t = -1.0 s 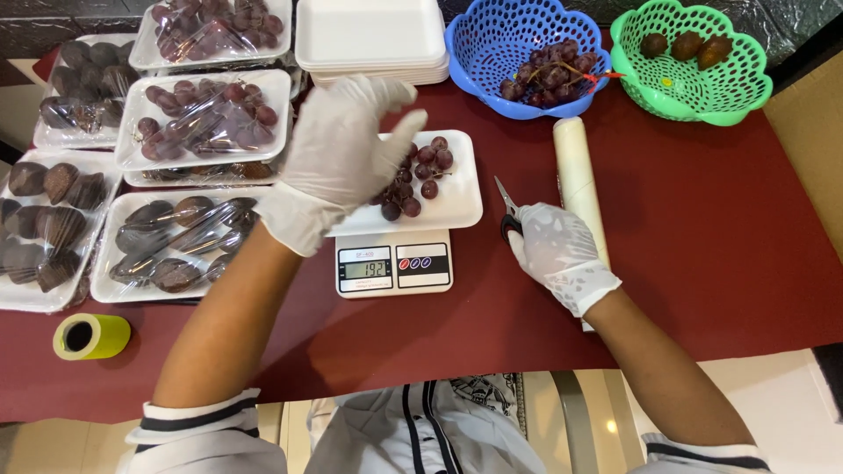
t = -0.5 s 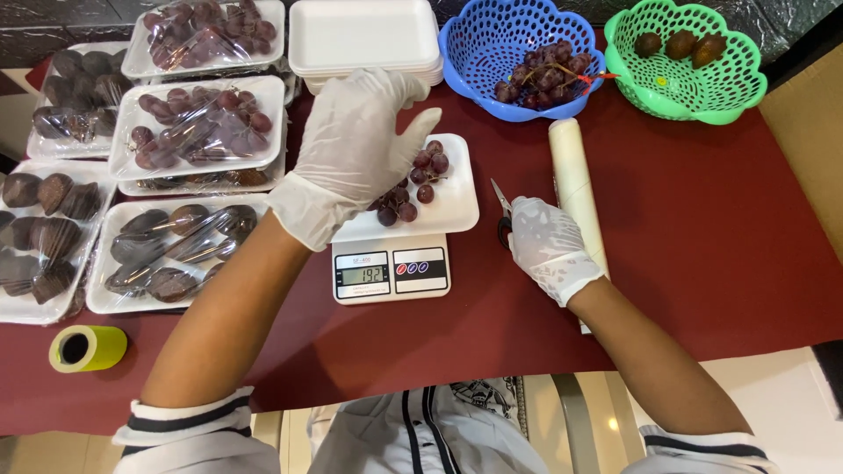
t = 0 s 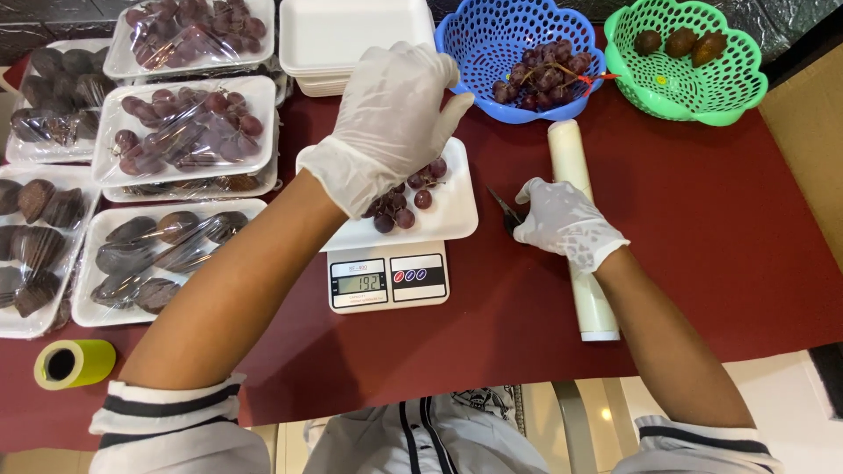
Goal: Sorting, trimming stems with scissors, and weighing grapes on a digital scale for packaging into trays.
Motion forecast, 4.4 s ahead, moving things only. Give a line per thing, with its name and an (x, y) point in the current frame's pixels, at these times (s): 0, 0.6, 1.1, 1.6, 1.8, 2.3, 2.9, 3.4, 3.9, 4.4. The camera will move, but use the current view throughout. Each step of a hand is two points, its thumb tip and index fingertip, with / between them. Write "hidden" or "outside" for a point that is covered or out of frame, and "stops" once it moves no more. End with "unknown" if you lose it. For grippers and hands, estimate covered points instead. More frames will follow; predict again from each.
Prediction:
black-handled scissors: (508, 215) (568, 138) (542, 71) hidden hidden hidden hidden (549, 67) (518, 200) (505, 211)
small sprig of red grapes: (503, 92) (503, 92) (508, 89) (509, 93) (508, 92) (501, 99) (502, 100) (500, 101) (489, 91) (472, 76)
left hand: (468, 97)/(443, 91) (488, 72)/(467, 60) (504, 107)/(479, 74) (503, 111)/(490, 87) (496, 100)/(486, 84) (494, 101)/(478, 80) (499, 105)/(477, 78) (498, 94)/(474, 75) (501, 74)/(490, 65) (486, 103)/(474, 88)
right hand: (524, 233)/(522, 199) (574, 165)/(584, 137) (562, 74)/(557, 64) (550, 57)/(539, 65) (551, 59)/(542, 66) (547, 62)/(536, 70) (541, 71)/(530, 76) (553, 95)/(569, 73) (522, 223)/(538, 215) (512, 234)/(520, 229)

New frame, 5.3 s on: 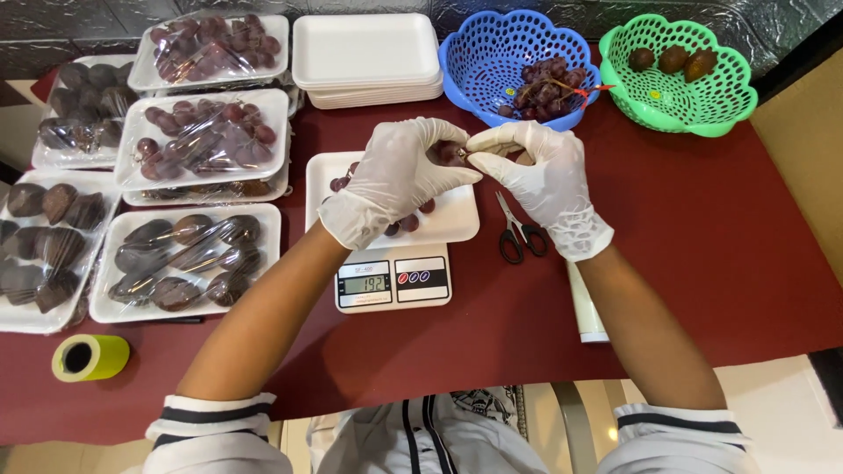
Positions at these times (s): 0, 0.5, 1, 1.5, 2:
small sprig of red grapes: (450, 154) (446, 185) (438, 211) stops
left hand: (476, 185)/(470, 145) (446, 204)/(444, 175) (440, 288)/(434, 242) (454, 281)/(434, 231) (472, 297)/(438, 223)
right hand: (473, 157)/(475, 140) (456, 172)/(456, 159) (458, 207)/(456, 197) (449, 210)/(448, 200) (447, 212)/(446, 202)

